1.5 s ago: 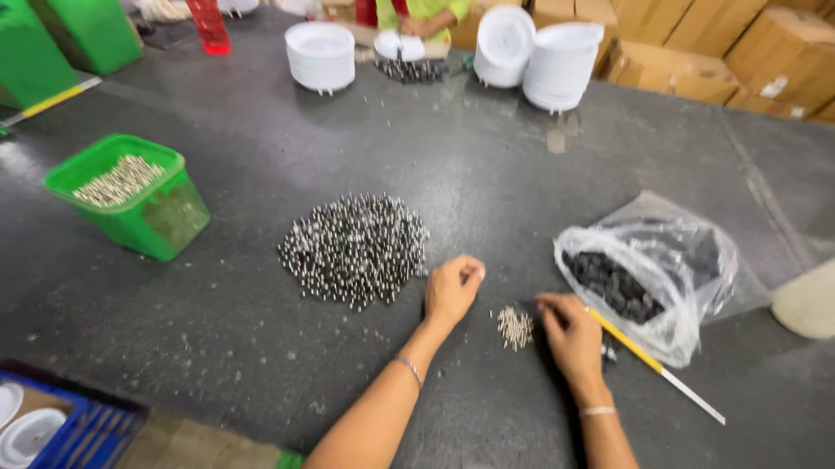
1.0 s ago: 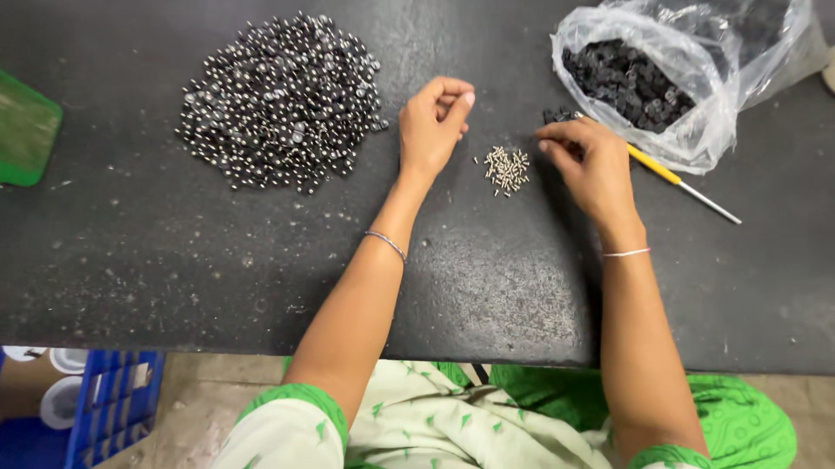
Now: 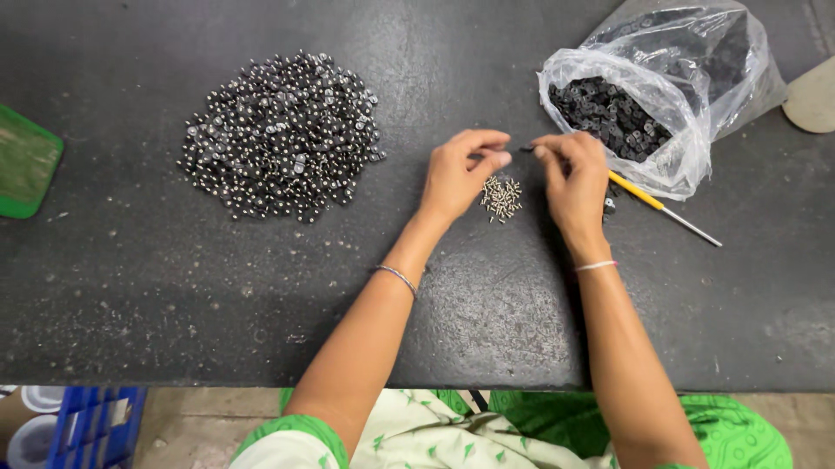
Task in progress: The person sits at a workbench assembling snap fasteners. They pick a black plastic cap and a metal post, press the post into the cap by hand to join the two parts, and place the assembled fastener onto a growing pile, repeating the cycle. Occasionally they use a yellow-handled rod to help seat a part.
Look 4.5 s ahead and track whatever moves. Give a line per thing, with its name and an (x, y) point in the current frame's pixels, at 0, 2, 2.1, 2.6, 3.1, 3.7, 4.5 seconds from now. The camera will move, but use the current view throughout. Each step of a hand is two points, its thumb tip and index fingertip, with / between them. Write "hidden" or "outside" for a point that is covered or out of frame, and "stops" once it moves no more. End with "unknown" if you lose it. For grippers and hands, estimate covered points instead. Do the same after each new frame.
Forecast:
black plastic cap: (526, 149) hidden hidden hidden (503, 132) (513, 148) (514, 146)
right hand: (538, 151)/(539, 146) (510, 182)/(502, 171) (510, 183)/(502, 172) (515, 176)/(513, 169) (540, 144)/(539, 137) (525, 153)/(525, 149) (519, 150)/(519, 143)

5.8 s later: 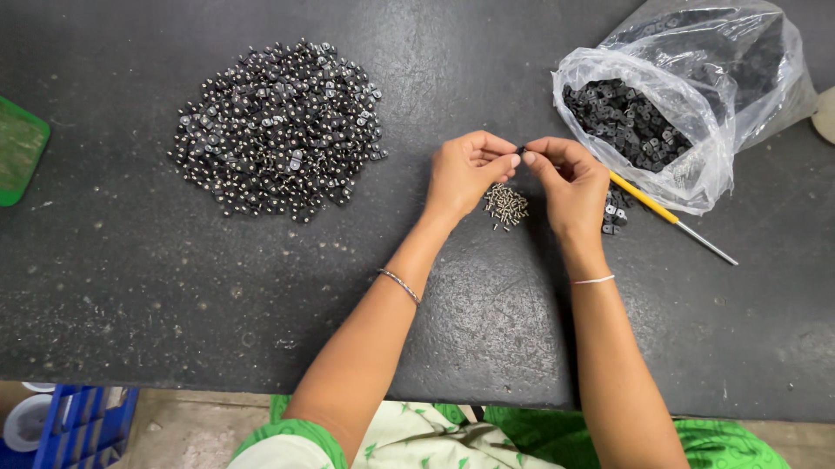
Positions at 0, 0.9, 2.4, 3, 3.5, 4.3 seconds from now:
black plastic cap: hidden hidden (537, 161) (485, 129) (499, 149) (512, 161)
left hand: (513, 157)/(511, 150) (514, 162)/(514, 155) (504, 155)/(506, 136) (478, 134)/(477, 128) (492, 151)/(490, 143) (502, 158)/(506, 152)
right hand: (530, 157)/(533, 149) (529, 163)/(531, 150) (539, 168)/(545, 158) (501, 182)/(500, 169) (513, 165)/(518, 159) (518, 162)/(520, 156)

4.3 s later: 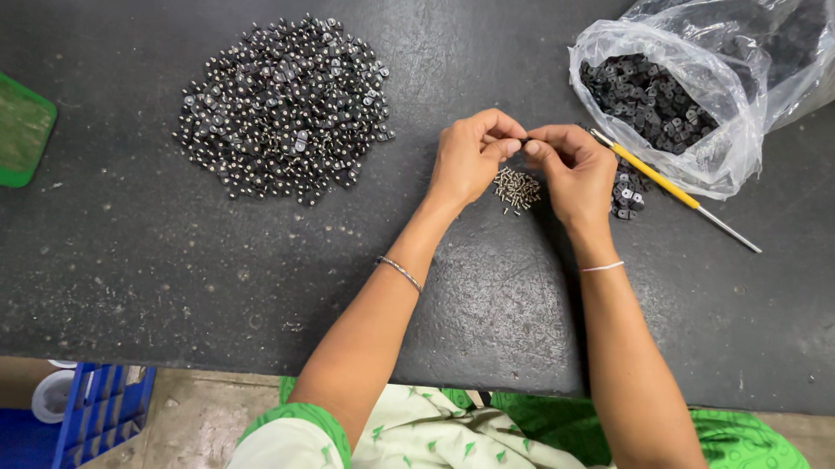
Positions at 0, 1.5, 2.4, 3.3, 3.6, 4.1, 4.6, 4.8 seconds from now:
black plastic cap: (524, 142) (532, 135) (474, 100) (486, 108) (526, 127) stops
left hand: (514, 139)/(518, 133) (523, 135)/(523, 134) (475, 106)/(482, 92) (490, 114)/(492, 106) (522, 135)/(519, 126) (527, 140)/(523, 133) (527, 144)/(525, 134) (526, 146)/(529, 122)
right hand: (530, 143)/(533, 137) (536, 137)/(543, 136) (497, 178)/(503, 164) (513, 155)/(519, 151) (536, 136)/(540, 134) (539, 140)/(544, 135) (539, 138)/(540, 131) (543, 133)/(539, 129)

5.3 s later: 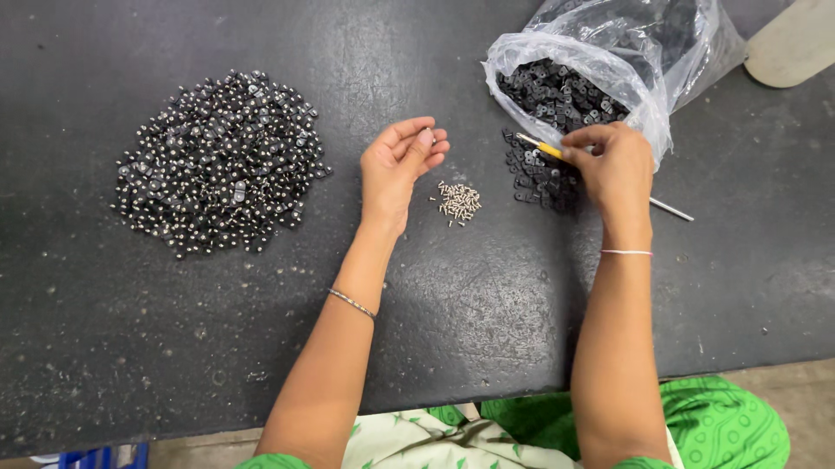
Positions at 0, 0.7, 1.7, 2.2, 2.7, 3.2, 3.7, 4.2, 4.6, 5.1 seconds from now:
yellow-handled metal rod: (604, 176) (613, 154) (528, 163) (528, 164) (531, 168) (534, 163) (537, 162) (533, 174) (610, 164) (616, 179)
black plastic cap: (432, 135) (436, 136) (433, 135) (434, 141) (430, 144) (432, 147) (432, 149) (434, 149) (240, 114) hidden
left hand: (427, 135)/(431, 123) (433, 142)/(437, 129) (432, 141)/(434, 130) (433, 148)/(433, 135) (433, 150)/(432, 137) (434, 152)/(432, 139) (436, 154)/(435, 142) (435, 152)/(434, 139) (248, 122)/(235, 102) (333, 116)/(316, 81)
right hand: (564, 154)/(567, 139) (582, 134)/(585, 123) (488, 163)/(490, 144) (487, 164)/(489, 147) (486, 162)/(491, 150) (485, 160)/(491, 149) (486, 162)/(490, 149) (489, 159)/(485, 160) (563, 143)/(570, 130) (516, 163)/(518, 149)

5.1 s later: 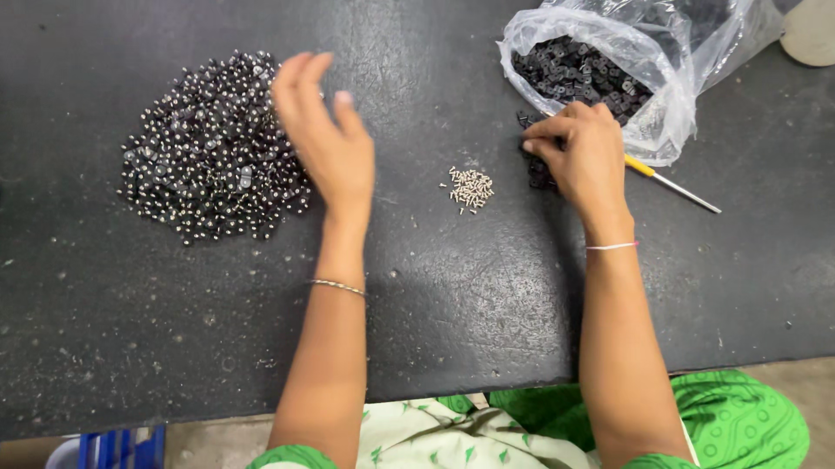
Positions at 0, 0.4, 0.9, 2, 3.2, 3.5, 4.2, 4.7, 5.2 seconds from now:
black plastic cap: hidden (524, 121) (446, 116) (445, 122) (475, 134) (476, 141) (429, 101) (441, 111) (467, 129)
left hand: (341, 98)/(323, 60) (441, 119)/(436, 95) (439, 123)/(443, 113) (440, 126)/(439, 119) (471, 140)/(468, 131) (467, 143)/(469, 136) (428, 111)/(427, 99) (438, 123)/(437, 108) (462, 137)/(459, 129)
right hand: (530, 147)/(532, 132) (525, 134)/(527, 127) (471, 163)/(468, 151) (451, 177)/(443, 167) (483, 140)/(487, 131) (484, 145)/(484, 134) (446, 184)/(439, 173) (446, 186)/(435, 180) (477, 136)/(485, 130)

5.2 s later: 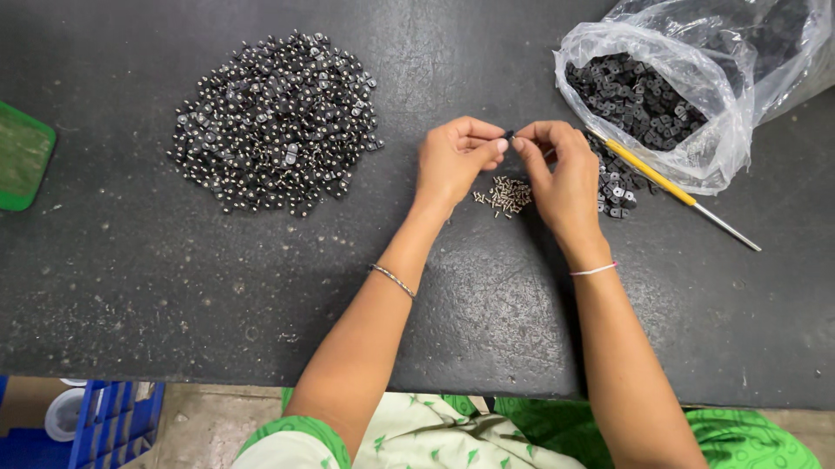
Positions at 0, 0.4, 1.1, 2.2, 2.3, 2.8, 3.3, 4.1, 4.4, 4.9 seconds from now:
black plastic cap: hidden hidden hidden (507, 147) (503, 142) (517, 143) (521, 146) (524, 150) (525, 146) (491, 120)
left hand: (502, 141)/(499, 133) (509, 148)/(509, 139) (337, 89)/(319, 65) (505, 142)/(504, 135) (499, 137)/(500, 131) (507, 149)/(508, 140) (513, 150)/(513, 142) (519, 153)/(519, 145) (520, 151)/(520, 140) (492, 127)/(489, 121)
right hand: (519, 142)/(527, 137) (523, 143)/(530, 138) (597, 138)/(602, 130) (541, 179)/(541, 163) (540, 193)/(537, 177) (543, 153)/(548, 147) (534, 154)/(536, 143) (534, 156)/(534, 140) (533, 152)/(533, 142) (523, 190)/(518, 173)

